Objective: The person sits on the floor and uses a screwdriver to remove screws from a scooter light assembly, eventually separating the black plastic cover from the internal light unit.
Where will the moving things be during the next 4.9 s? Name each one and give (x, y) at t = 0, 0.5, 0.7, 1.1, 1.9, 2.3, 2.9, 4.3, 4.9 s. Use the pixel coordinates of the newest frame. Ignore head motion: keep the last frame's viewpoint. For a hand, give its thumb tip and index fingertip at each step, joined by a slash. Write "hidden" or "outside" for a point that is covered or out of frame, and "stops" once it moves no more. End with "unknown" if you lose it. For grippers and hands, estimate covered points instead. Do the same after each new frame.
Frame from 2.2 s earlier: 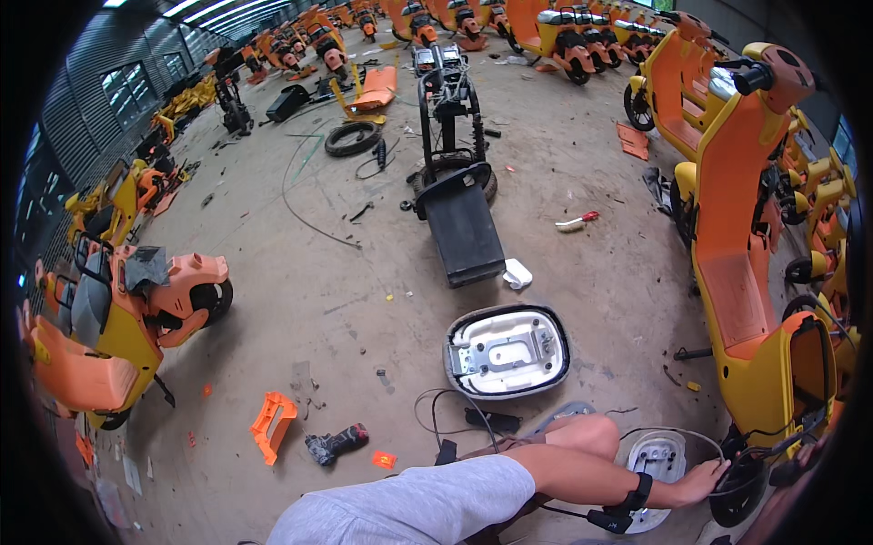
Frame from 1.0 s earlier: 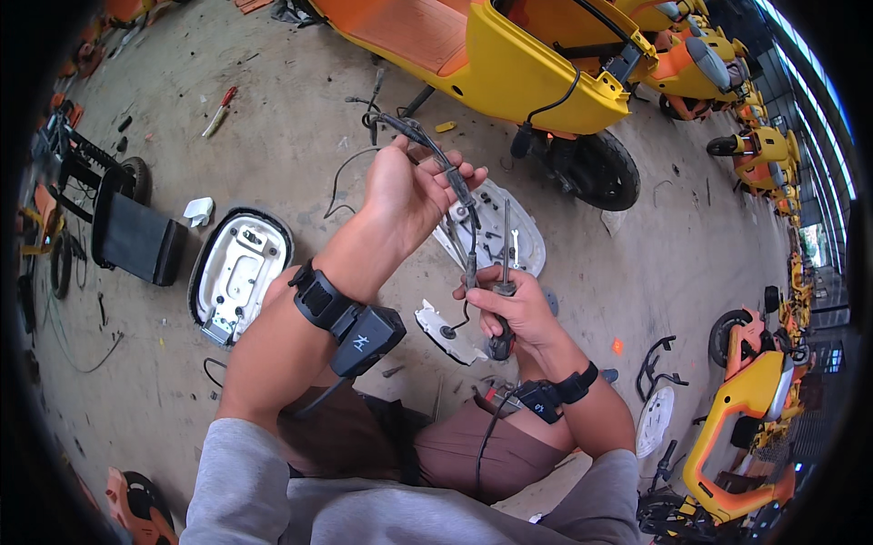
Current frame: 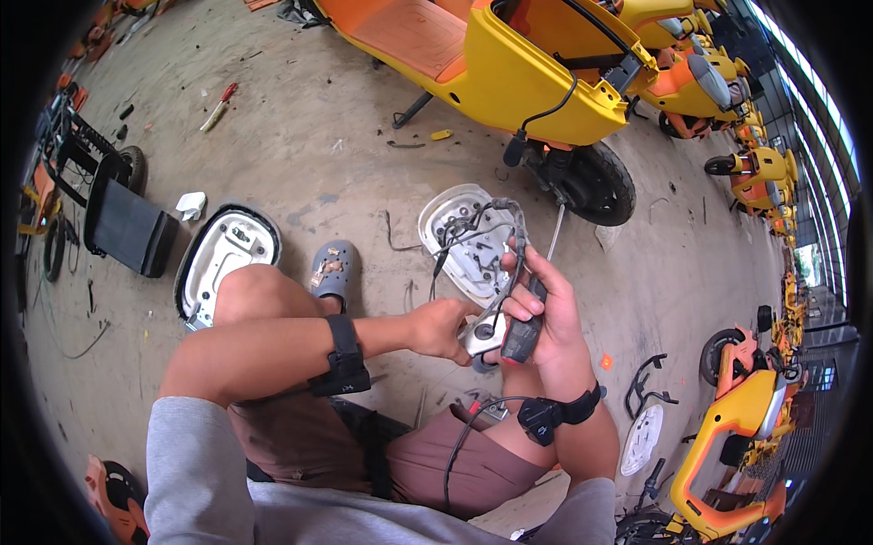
black and white oval scooter light with cable: (484, 332) (505, 324) (505, 267) (454, 166) (397, 123) (433, 126) (438, 149) (476, 182) (487, 183)
black and red screwdriver: (529, 307) (549, 295) (538, 305) (521, 290) (527, 291) (536, 291) (549, 293) (666, 115) (584, 154)
left hand: (469, 366)/(481, 315) (472, 325)/(508, 313) (460, 263)/(514, 265) (398, 158)/(468, 167) (351, 121)/(419, 134) (394, 128)/(445, 134) (414, 176)/(434, 153) (477, 189)/(474, 189) (482, 188)/(480, 189)
right hand: (535, 251)/(514, 243) (550, 252)/(513, 249) (548, 252)/(506, 258) (524, 281)/(509, 251) (524, 331)/(542, 276) (544, 339)/(586, 297) (591, 332)/(630, 292) (637, 150)/(645, 133) (586, 164)/(579, 166)

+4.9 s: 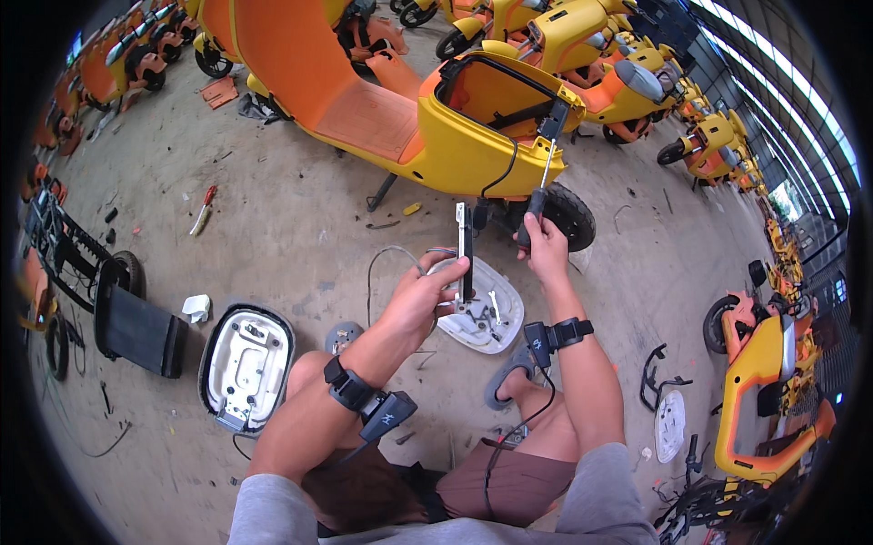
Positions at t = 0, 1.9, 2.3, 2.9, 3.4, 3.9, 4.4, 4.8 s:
black and white oval scooter light with cable: (465, 253) (447, 245) (438, 245) (436, 258) (431, 260) (430, 261) (437, 266) (437, 264)
black and red screwdriver: (536, 204) (539, 325) (536, 321) (535, 316) (531, 308) (532, 305) stops
left hand: (463, 259)/(461, 259) (419, 242)/(442, 237) (418, 240)/(439, 235) (426, 248)/(439, 248) (424, 246)/(434, 258) (425, 247)/(432, 251) (434, 253)/(439, 253) (431, 255)/(435, 252)
right hand: (540, 213)/(535, 215) (576, 344)/(564, 318) (555, 348)/(569, 314) (579, 320)/(566, 304) (585, 311)/(563, 294) (590, 308)/(584, 279) (595, 308)/(594, 274) (592, 309)/(590, 276)

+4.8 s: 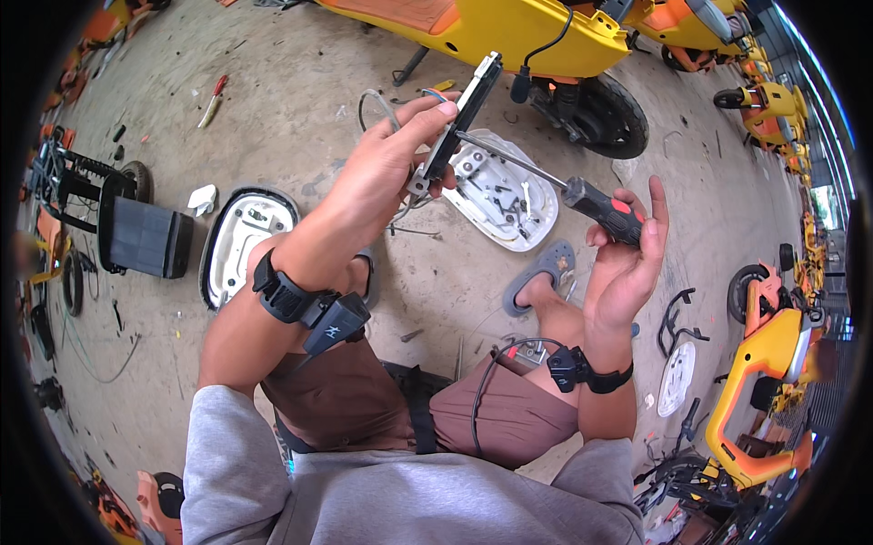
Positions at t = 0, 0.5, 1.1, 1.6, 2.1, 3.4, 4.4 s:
black and white oval scooter light with cable: (458, 121) (464, 121) (467, 120) (472, 124) (476, 126) (532, 175) (525, 148)
black and red screwdriver: (584, 198) (583, 209) (583, 206) (593, 206) (582, 217) (560, 237) (568, 194)
left hand: (449, 106)/(458, 110) (457, 116)/(468, 107) (459, 114)/(470, 106) (462, 118)/(473, 107) (465, 122)/(475, 112) (528, 178)/(525, 170) (518, 171)/(505, 152)
right hand: (652, 220)/(652, 179) (650, 227)/(649, 188) (647, 227)/(651, 189) (650, 240)/(665, 188) (641, 232)/(650, 190) (520, 215)/(535, 205) (540, 181)/(549, 182)

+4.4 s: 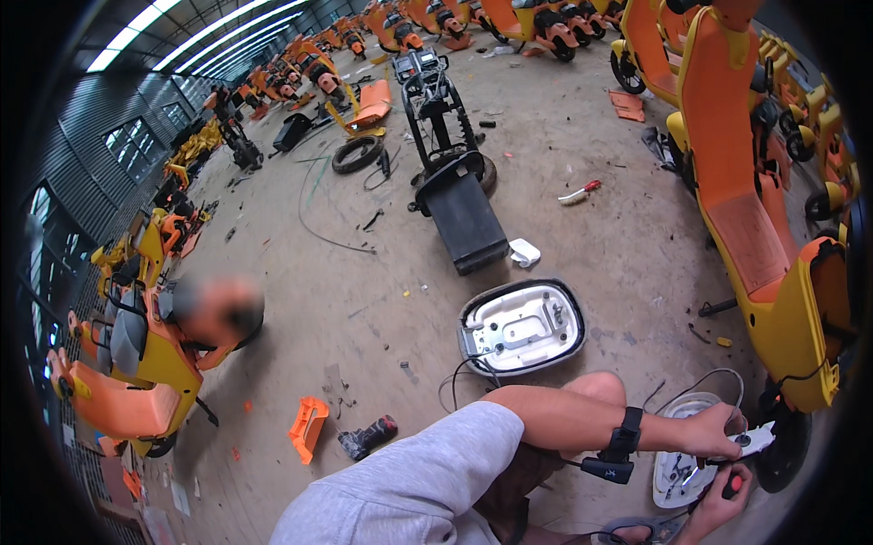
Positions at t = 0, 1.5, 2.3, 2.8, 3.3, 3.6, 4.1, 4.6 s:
black and white oval scooter light with cable: (743, 440) (741, 442) (734, 440) (729, 442) (733, 438) (740, 417) (743, 392) (734, 385)
black and red screwdriver: (733, 485) (726, 485) (716, 484) (717, 480) (718, 480) (718, 479) (705, 498) (735, 513)
left hand: (734, 452)/(735, 435) (727, 450)/(731, 428) (728, 450)/(727, 422) (726, 446)/(723, 427) (729, 437)/(726, 423) (740, 418)/(733, 406) (743, 383)/(741, 388) (741, 355)/(748, 384)
right hand: (730, 466)/(731, 470) (726, 465)/(727, 469) (710, 463)/(717, 463) (712, 461)/(721, 464) (715, 459)/(722, 458) (716, 458)/(720, 456) (732, 481)/(743, 468) unknown

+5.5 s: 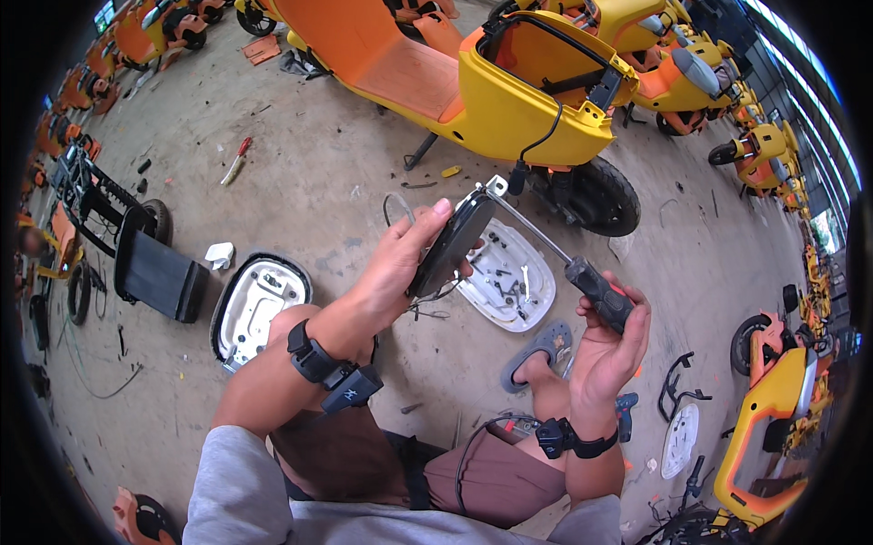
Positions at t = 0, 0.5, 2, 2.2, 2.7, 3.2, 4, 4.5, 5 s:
black and white oval scooter light with cable: (454, 244) (446, 238) (435, 239) (438, 239) (424, 236) (433, 236) stops
black and red screwdriver: (587, 279) (581, 283) (569, 275) (571, 276) (554, 262) (566, 267) stops
left hand: (441, 197)/(467, 225) (439, 202)/(452, 222) (436, 205)/(438, 230) (437, 204)/(440, 228) (423, 194)/(437, 215) (434, 203)/(434, 224) (442, 205)/(443, 224) stops
right hand: (649, 310)/(628, 282) (642, 328)/(630, 291) (616, 291)/(609, 273) (617, 294)/(616, 272) (599, 290)/(598, 263) (611, 295)/(624, 258) (628, 290)/(637, 259) (620, 300)/(641, 254) (613, 294)/(625, 258)

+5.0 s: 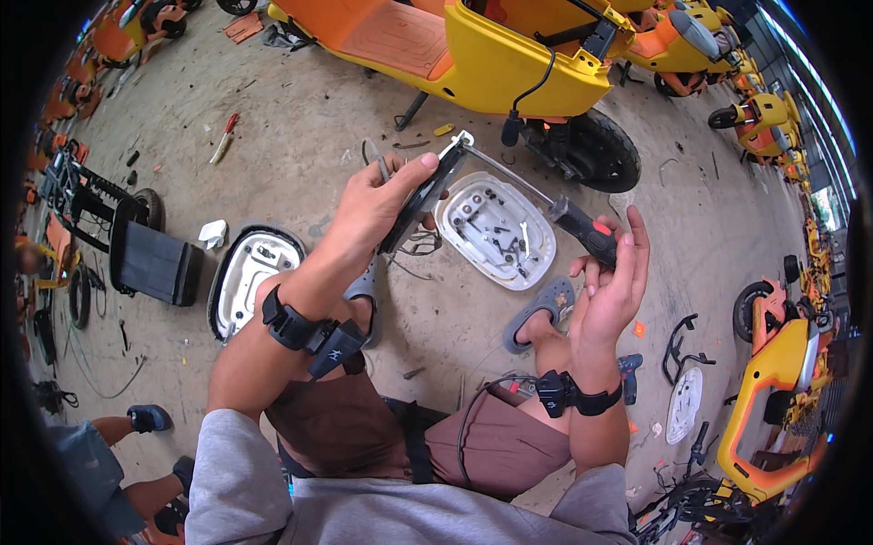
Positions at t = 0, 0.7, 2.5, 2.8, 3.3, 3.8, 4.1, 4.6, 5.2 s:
black and white oval scooter light with cable: (424, 193) (422, 194) (410, 196) (418, 199) (423, 198) (461, 225) (495, 225) (482, 224) (517, 219)
black and red screwdriver: (570, 219) (566, 217) (550, 215) (559, 220) (575, 220) (560, 244) (569, 263) (542, 248) (559, 281)
left hand: (427, 156)/(433, 180) (425, 156)/(432, 180) (405, 162)/(421, 187) (415, 165)/(425, 186) (423, 165)/(427, 184) (469, 206)/(454, 210) (494, 227)/(470, 216) (476, 223)/(455, 211) (519, 238)/(485, 209)
right hand: (617, 245)/(628, 208) (613, 242)/(612, 212) (609, 238)/(612, 210) (605, 246)/(610, 213) (613, 253)/(632, 219) (584, 245)/(617, 210) (541, 236)/(544, 224) (525, 230)/(525, 219) (560, 223)/(555, 218)

